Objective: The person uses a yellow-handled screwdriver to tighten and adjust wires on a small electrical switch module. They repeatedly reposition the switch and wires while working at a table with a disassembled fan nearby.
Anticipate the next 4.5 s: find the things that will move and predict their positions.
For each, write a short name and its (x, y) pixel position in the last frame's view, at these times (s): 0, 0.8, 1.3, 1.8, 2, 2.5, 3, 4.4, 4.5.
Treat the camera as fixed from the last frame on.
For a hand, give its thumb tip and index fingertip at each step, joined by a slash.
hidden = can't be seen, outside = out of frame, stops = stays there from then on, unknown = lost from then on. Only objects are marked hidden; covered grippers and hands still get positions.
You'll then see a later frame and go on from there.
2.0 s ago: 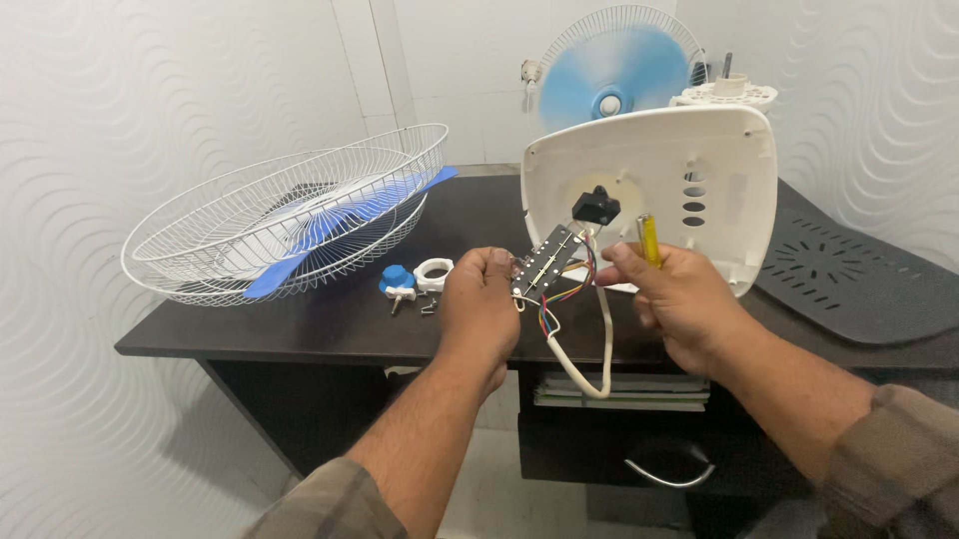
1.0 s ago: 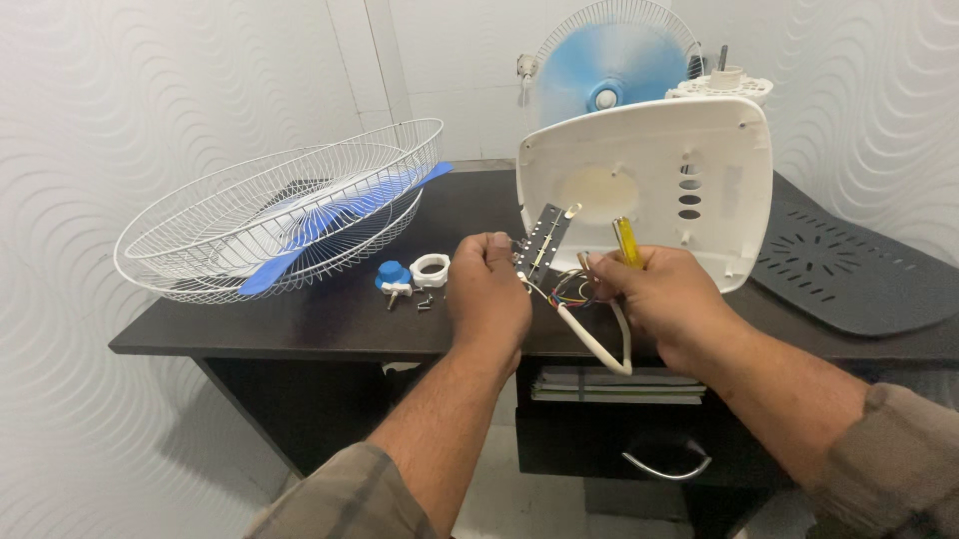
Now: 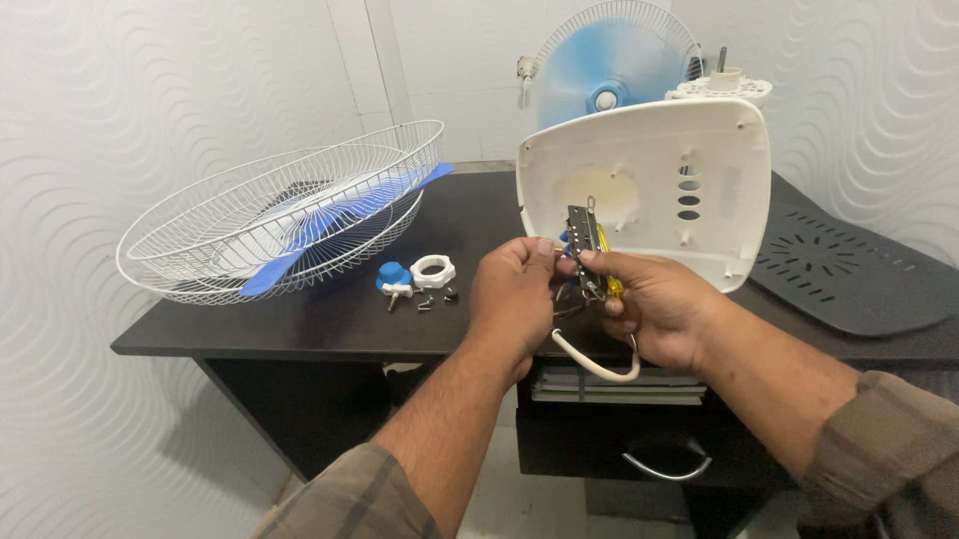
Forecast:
black switch module: (584, 250) (601, 254) (595, 260) (598, 258) (600, 254) (611, 261) (614, 259) (578, 250) (577, 250)
yellow-handled screwdriver: (610, 274) (620, 284) (611, 285) (623, 258) (635, 233) (644, 239) (641, 246) (620, 274) (620, 274)
white sleeved cable with coloured wires: (602, 371) (620, 374) (613, 386) (625, 377) (632, 379) (599, 378) (593, 381) (585, 375) (585, 376)
left hand: (550, 240)/(567, 256) (568, 248)/(578, 258) (555, 255)/(564, 270) (558, 250)/(573, 259) (559, 258)/(575, 271) (528, 224)/(542, 223) (531, 236)/(535, 235) (537, 246)/(540, 242) (521, 244)/(525, 245)
right hand: (590, 256)/(575, 268) (594, 271)/(594, 261) (591, 279)/(587, 260) (593, 275)/(595, 271) (593, 269)/(598, 267) (608, 273)/(603, 259) (608, 229)/(600, 247) (589, 240)/(585, 258) (588, 238)/(586, 258)

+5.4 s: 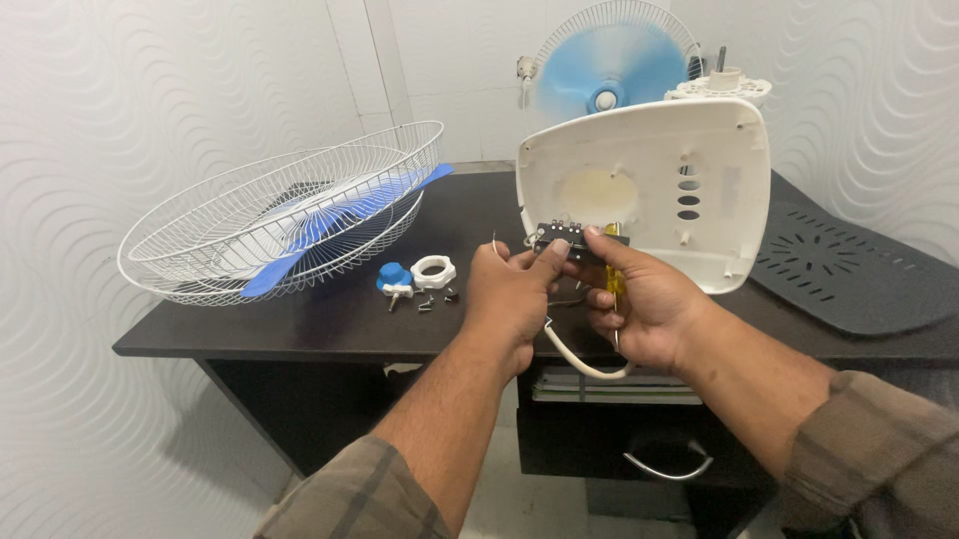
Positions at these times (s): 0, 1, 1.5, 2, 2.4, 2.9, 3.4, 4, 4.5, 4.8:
black switch module: (575, 244) (561, 270) (561, 279) stops
yellow-handled screwdriver: (614, 269) (615, 254) (606, 247) (598, 225) (595, 223) (579, 246) (576, 243) (584, 245) (581, 246) (602, 227)
left hand: (566, 243)/(522, 243) (561, 265)/(524, 265) (558, 269)/(528, 267) (552, 271)/(519, 270) (548, 270)/(513, 268) (553, 274)/(522, 271) (552, 271)/(515, 262) (558, 271)/(515, 262) (555, 276)/(516, 263) (550, 270)/(521, 266)
right hand: (592, 227)/(579, 251) (590, 256)/(594, 273) (581, 267)/(582, 281) (578, 242)/(579, 263) (573, 249)/(573, 258) (583, 267)/(592, 257) (579, 259)/(593, 251) (579, 260)/(592, 250) (583, 267)/(596, 261) (583, 251)/(579, 265)

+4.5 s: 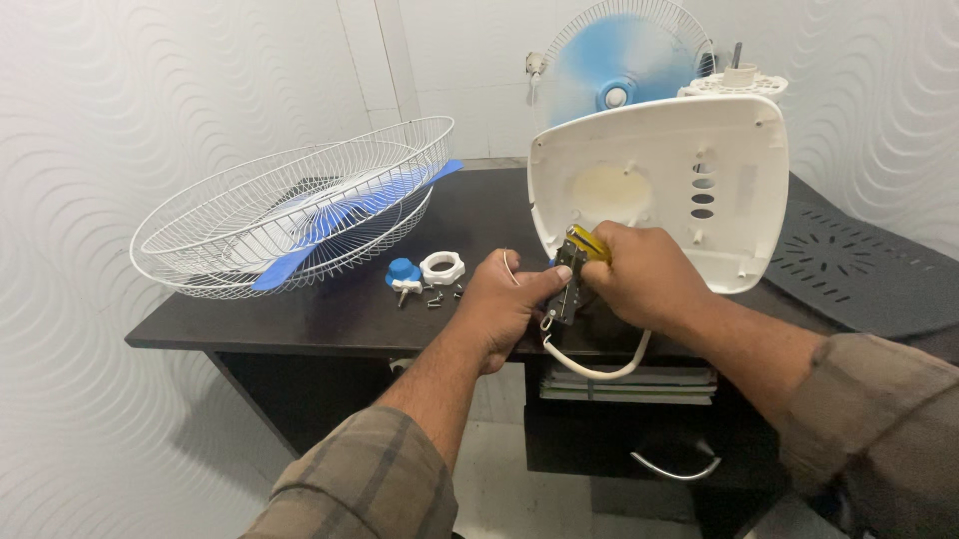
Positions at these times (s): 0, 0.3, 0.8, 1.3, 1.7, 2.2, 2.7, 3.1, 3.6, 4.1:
yellow-handled screwdriver: (589, 244) (611, 226) (615, 225) (609, 231) (602, 239) (624, 234) (633, 238) (617, 245) stops
right hand: (591, 265)/(604, 259) (591, 250)/(587, 264) (592, 248)/(588, 263) (588, 258)/(584, 264) (581, 261)/(580, 276) (605, 253)/(594, 269) (609, 262)/(600, 242) (593, 265)/(584, 265) (603, 267)/(597, 274) (585, 272)/(581, 257)

